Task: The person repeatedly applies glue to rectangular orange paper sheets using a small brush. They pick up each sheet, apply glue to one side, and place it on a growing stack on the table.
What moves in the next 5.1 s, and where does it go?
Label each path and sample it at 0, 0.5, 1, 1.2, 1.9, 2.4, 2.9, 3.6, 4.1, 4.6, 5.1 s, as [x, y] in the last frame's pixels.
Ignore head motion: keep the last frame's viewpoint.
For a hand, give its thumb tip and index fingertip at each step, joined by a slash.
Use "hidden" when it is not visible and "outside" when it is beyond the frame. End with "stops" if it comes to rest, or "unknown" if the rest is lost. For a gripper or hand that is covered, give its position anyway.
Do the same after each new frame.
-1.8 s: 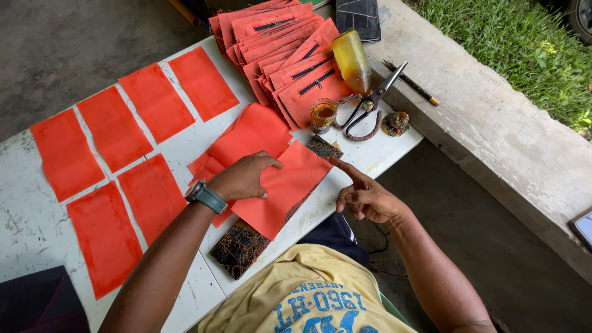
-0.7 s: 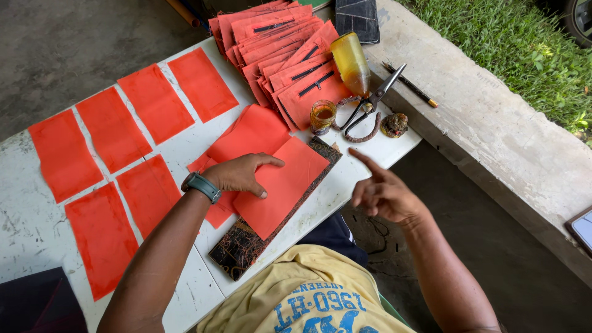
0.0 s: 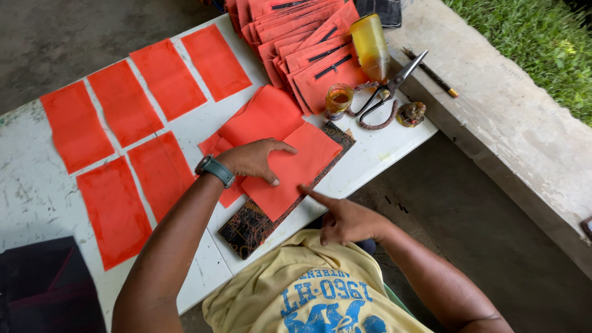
left hand: [274, 186]/[295, 153] [274, 186]/[293, 154] [271, 187]/[292, 155] [271, 185]/[292, 154] [270, 187]/[291, 154] [270, 188]/[291, 156] [269, 188]/[291, 156] [270, 188]/[291, 155] [269, 188]/[290, 156] [300, 164]/[302, 142] [321, 166]/[324, 165]
right hand: [328, 236]/[304, 185] [345, 197]/[332, 153] [337, 205]/[320, 154] [325, 232]/[298, 182] [330, 194]/[328, 181] [345, 113]/[339, 103] [333, 227]/[307, 177] [331, 208]/[303, 177] [332, 193]/[308, 173] [367, 119]/[352, 95] [353, 109]/[335, 98]

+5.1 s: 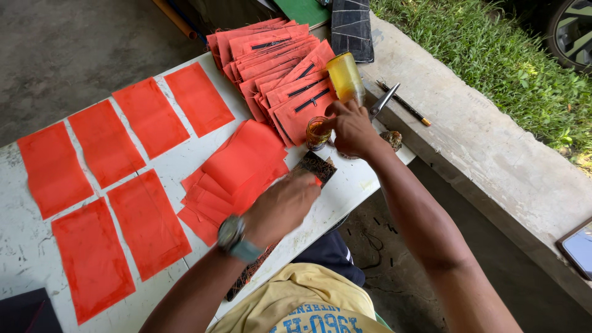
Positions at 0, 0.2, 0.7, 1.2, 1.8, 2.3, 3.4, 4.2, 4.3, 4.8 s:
orange rectangular sheet: [287, 205] [313, 202] [292, 175] [483, 217] [287, 185] [268, 175] [271, 174] [276, 182] [275, 180] [319, 159]
left hand: [305, 199]/[309, 199] [302, 227]/[318, 218] [304, 187]/[300, 152] [485, 241]/[494, 199] [271, 178]/[262, 154] [248, 168]/[238, 145] [247, 159]/[238, 132] [257, 182]/[256, 143] [264, 186]/[262, 144] [327, 137]/[312, 89]
right hand: [335, 139]/[317, 130] [352, 145]/[329, 129] [398, 133]/[390, 104] [521, 138]/[563, 100] [417, 207]/[403, 159] [343, 221]/[320, 181] [326, 244]/[298, 208] [337, 142]/[319, 131] [342, 149]/[323, 132] [406, 129]/[424, 86]

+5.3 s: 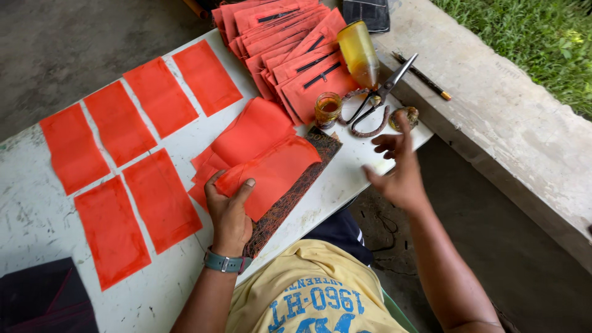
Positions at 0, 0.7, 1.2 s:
orange rectangular sheet: [270, 176] [274, 161] [273, 196]
left hand: [252, 180]/[228, 168] [254, 188]/[226, 173] [255, 213]/[229, 197]
right hand: [363, 171]/[398, 117] [330, 142]/[318, 113] [341, 210]/[325, 164]

